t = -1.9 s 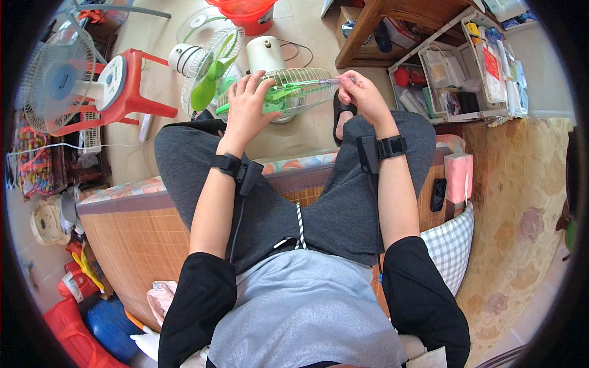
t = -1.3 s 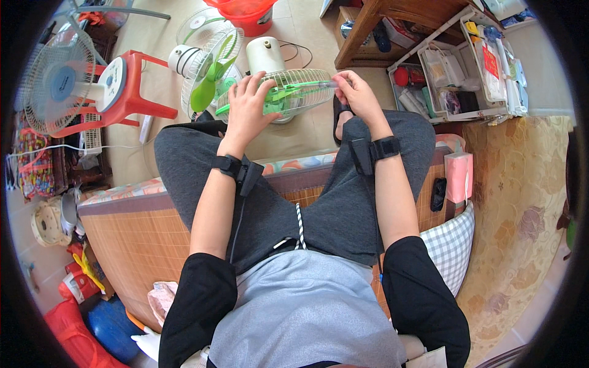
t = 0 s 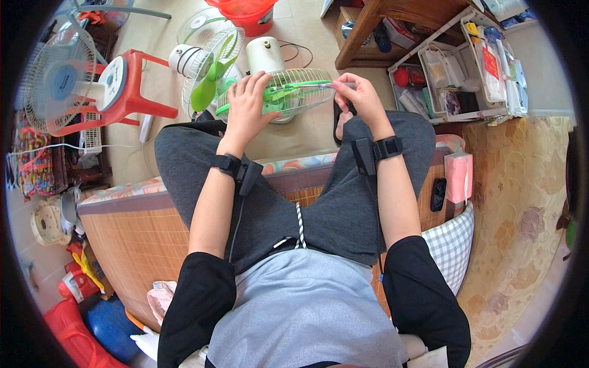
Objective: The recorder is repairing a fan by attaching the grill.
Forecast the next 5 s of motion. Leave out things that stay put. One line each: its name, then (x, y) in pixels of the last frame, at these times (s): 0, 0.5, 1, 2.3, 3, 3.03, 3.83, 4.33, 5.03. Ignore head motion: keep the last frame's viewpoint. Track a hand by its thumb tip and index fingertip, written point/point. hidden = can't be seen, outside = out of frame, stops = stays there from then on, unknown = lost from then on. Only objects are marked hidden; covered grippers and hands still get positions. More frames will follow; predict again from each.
small screwdriver with translucent handle: (329, 86) (328, 81) (327, 83) (326, 84) (327, 82) (327, 82) (327, 81) (319, 92) (317, 94)
right hand: (334, 85)/(333, 89) (343, 71)/(340, 73) (339, 74)/(335, 83) (341, 71)/(332, 84) (341, 74)/(333, 81) (340, 75)/(333, 82) (337, 73)/(335, 74) (325, 92)/(324, 94) (323, 100)/(324, 100)

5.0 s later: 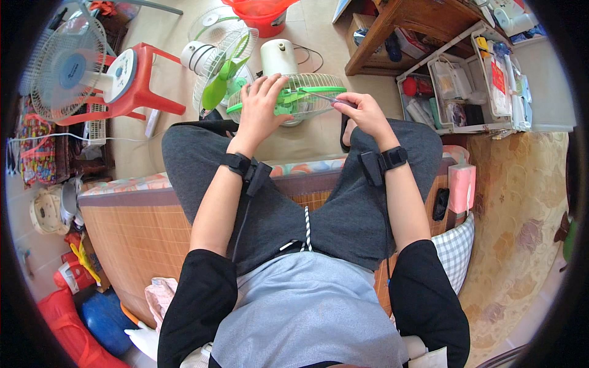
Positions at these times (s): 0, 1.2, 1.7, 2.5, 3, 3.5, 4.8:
left hand: (287, 117)/(286, 78) (288, 117)/(288, 87) (292, 112)/(288, 85) (285, 122)/(291, 79) (284, 119)/(291, 76) (285, 120)/(293, 77) (289, 119)/(299, 77)
right hand: (335, 106)/(336, 106) (345, 99)/(342, 97) (355, 98)/(343, 94) (332, 98)/(333, 94) (332, 99)/(335, 98) (333, 101)/(333, 111) (327, 106)/(328, 106)

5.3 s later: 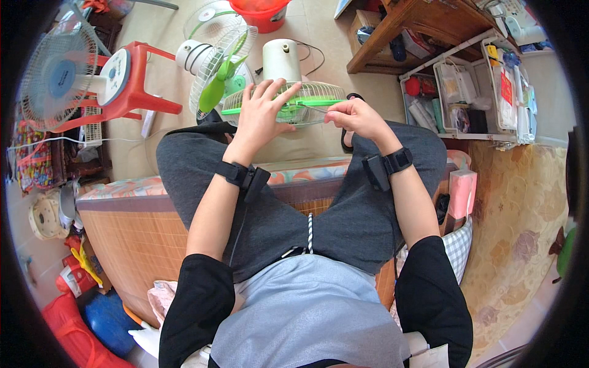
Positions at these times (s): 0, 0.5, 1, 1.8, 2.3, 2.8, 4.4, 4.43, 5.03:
white desk fan with green-rimmed grill: (286, 93) (286, 93) (287, 94) (292, 81) (295, 79) (298, 77) (302, 82) stops
small screwdriver with translucent handle: (327, 112) (326, 114) (356, 96) (358, 76) (367, 75) stops
left hand: (289, 127)/(302, 83) (291, 126)/(301, 82) (282, 123)/(278, 81) (279, 97)/(249, 68) (270, 78)/(235, 66) (272, 71)/(237, 58) (261, 66)/(263, 57) stops
right hand: (328, 115)/(327, 123) (330, 115)/(326, 129) (346, 117)/(356, 115) (340, 90)/(351, 76) (342, 83)/(354, 70) (347, 79)/(356, 65) (351, 77)/(359, 75) stops

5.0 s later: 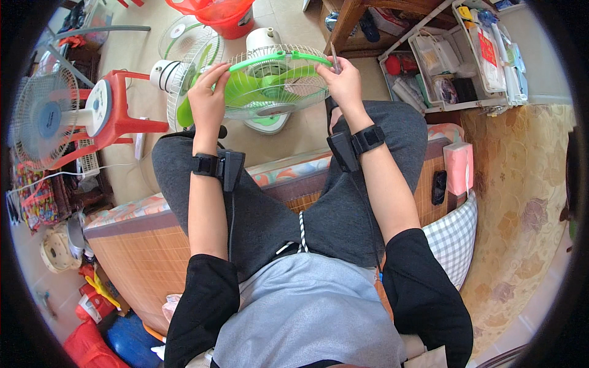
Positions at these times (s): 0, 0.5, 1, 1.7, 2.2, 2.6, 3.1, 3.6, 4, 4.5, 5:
white desk fan with green-rimmed grill: (270, 81) (269, 82) (268, 82) (256, 108) (256, 113) stops
small screwdriver with translucent handle: (334, 58) (333, 58) (340, 67) (297, 113) (306, 121) (305, 119) (307, 117) (300, 117) (299, 123) (308, 116) (302, 123)
left hand: (227, 73)/(227, 65) (225, 74)/(224, 65) (225, 80)/(227, 67) (247, 126)/(240, 99) (259, 130)/(259, 118) (260, 130)/(259, 120) unknown
right hand: (317, 66)/(327, 62) (316, 67)/(326, 64) (339, 77)/(335, 76) (304, 119)/(295, 115) (314, 128)/(315, 123) (310, 127)/(311, 122) (310, 126)/(311, 118) (306, 120)/(305, 113) (302, 128)/(306, 134) (316, 124)/(314, 117) (321, 129)/(316, 123)

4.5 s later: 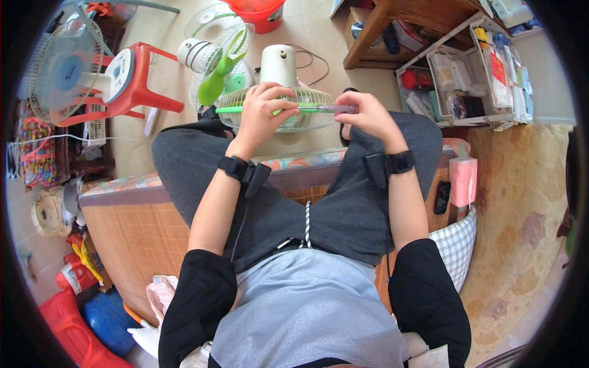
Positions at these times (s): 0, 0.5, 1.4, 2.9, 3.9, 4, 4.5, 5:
small screwdriver with translucent handle: (329, 109) (322, 114) (316, 114) (323, 110) (321, 113) (322, 113) (319, 116) (327, 109)
left hand: (296, 113)/(293, 108) (278, 121)/(272, 85) (281, 121)/(276, 86) (290, 122)/(293, 89) (289, 122)/(292, 88) (289, 122)/(292, 88) (291, 123)/(294, 88) (268, 108)/(262, 82)
right hand: (335, 116)/(334, 110) (339, 122)/(335, 116) (334, 112)/(338, 127) (335, 108)/(332, 113) (323, 117)/(323, 118) (323, 119)/(322, 120) (329, 114)/(331, 129) (330, 134)/(320, 127)

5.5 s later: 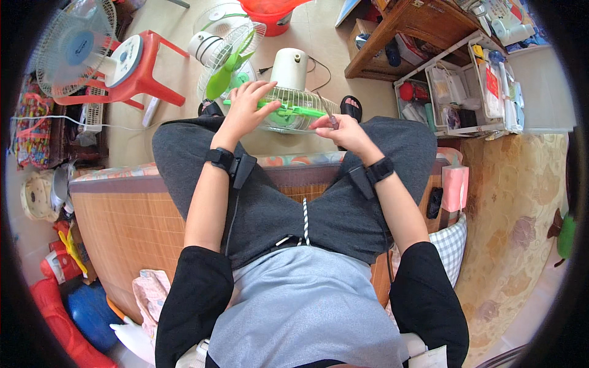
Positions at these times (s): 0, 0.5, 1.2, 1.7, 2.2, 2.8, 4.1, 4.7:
white desk fan with green-rimmed grill: (284, 99) (287, 98) (290, 95) (293, 96) (296, 95) (311, 78) (321, 83) (323, 84)
small screwdriver with translucent handle: (329, 111) (335, 106) (319, 109) (316, 111) (320, 99) (330, 50) (344, 62) (338, 73)
left hand: (278, 105)/(275, 84) (280, 107)/(274, 83) (285, 104)/(285, 84) (293, 108)/(292, 87) (292, 97)/(290, 78) (293, 64)/(294, 51) (315, 81)/(323, 68) (328, 89)/(328, 76)
right hand: (317, 131)/(313, 128) (317, 121)/(317, 120) (314, 114)/(325, 122) (312, 115)/(323, 120) (316, 102)/(326, 110) (326, 58)/(335, 67) (340, 74)/(354, 71) (337, 85)/(353, 76)

